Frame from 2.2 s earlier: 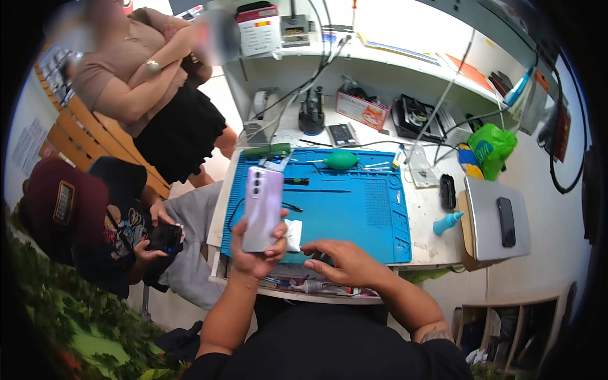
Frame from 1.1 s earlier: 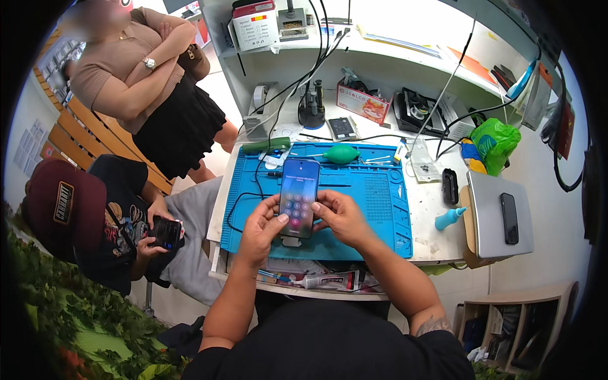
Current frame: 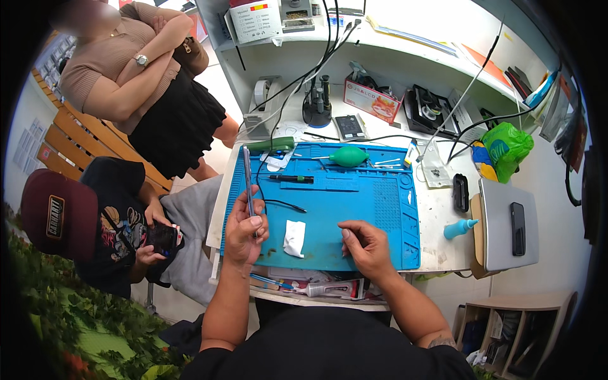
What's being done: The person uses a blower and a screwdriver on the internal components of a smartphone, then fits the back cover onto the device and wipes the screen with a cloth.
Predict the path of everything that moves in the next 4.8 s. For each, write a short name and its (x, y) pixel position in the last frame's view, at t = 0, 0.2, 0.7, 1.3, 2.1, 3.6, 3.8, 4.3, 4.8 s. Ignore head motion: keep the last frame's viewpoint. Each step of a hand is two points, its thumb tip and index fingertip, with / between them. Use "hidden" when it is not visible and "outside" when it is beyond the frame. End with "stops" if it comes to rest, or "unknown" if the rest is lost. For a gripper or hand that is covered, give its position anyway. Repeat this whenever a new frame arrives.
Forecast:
lavender smartphone: (250, 190) (248, 193) (302, 237) (255, 197) (270, 158) (331, 174) (332, 174) (325, 173) (305, 166)
left hand: (256, 221)/(256, 188) (245, 223)/(264, 193) (266, 267)/(318, 244) (249, 244)/(274, 190) (293, 193)/(263, 154) (340, 215)/(307, 164) (338, 214)/(308, 162) (337, 215)/(302, 165) (324, 203)/(285, 162)
right hand: (343, 234)/(338, 230) (339, 236)/(340, 223) (309, 254)/(325, 191) (317, 215)/(317, 188) (328, 222)/(324, 216) (340, 202)/(333, 194) (340, 200)/(333, 193) (344, 206)/(334, 200) (343, 207)/(339, 200)

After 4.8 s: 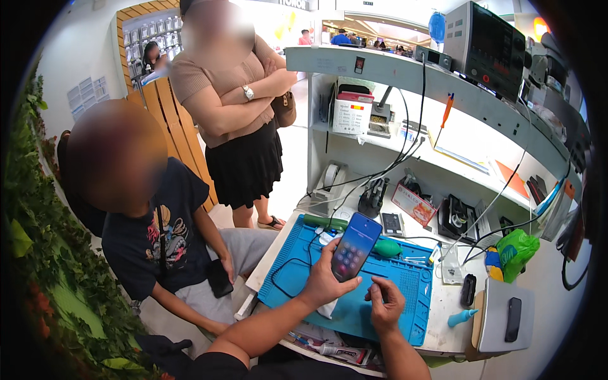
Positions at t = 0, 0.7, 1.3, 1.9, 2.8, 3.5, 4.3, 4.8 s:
lavender smartphone: (354, 247) (320, 209) (349, 289) (334, 263) (352, 256) (315, 59) hidden hidden
left hand: (361, 279)/(339, 239) (310, 257)/(327, 213) (309, 295)/(362, 302) (315, 306)/(342, 262) (298, 264)/(370, 252) (307, 98)/(308, 81) (351, 41)/(342, 44) (355, 44)/(334, 45)
right hand: (374, 286)/(372, 279) (361, 290)/(358, 282) (357, 291)/(371, 263) (370, 292)/(381, 270) (392, 249)/(387, 238) (375, 300)/(377, 300) (367, 311)/(370, 310) (372, 308)/(375, 312)

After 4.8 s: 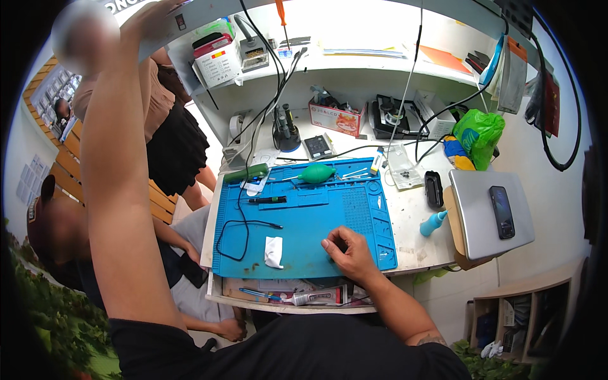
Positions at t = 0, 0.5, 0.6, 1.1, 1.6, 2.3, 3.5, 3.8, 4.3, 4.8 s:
small white cloth: (274, 252) (274, 252) (274, 252) (274, 252) (274, 252) (274, 252) (274, 252) (275, 250) (283, 177) (283, 177)
left hand: (194, 1)/(183, 11) (237, 216)/(221, 165) (302, 277)/(292, 206) (243, 266)/(258, 170) (304, 283)/(321, 218) (344, 312)/(342, 235) (245, 233)/(244, 222) (273, 254)/(275, 247) (268, 167)/(275, 160) (234, 173)/(236, 164)
right hand: (324, 243)/(331, 245) (335, 239)/(338, 221) (328, 253)/(330, 207) (291, 304)/(293, 225) (325, 257)/(334, 184) (337, 250)/(357, 179) (344, 294)/(349, 271) (343, 303)/(339, 287) (344, 297)/(347, 282) (352, 283)/(354, 274)

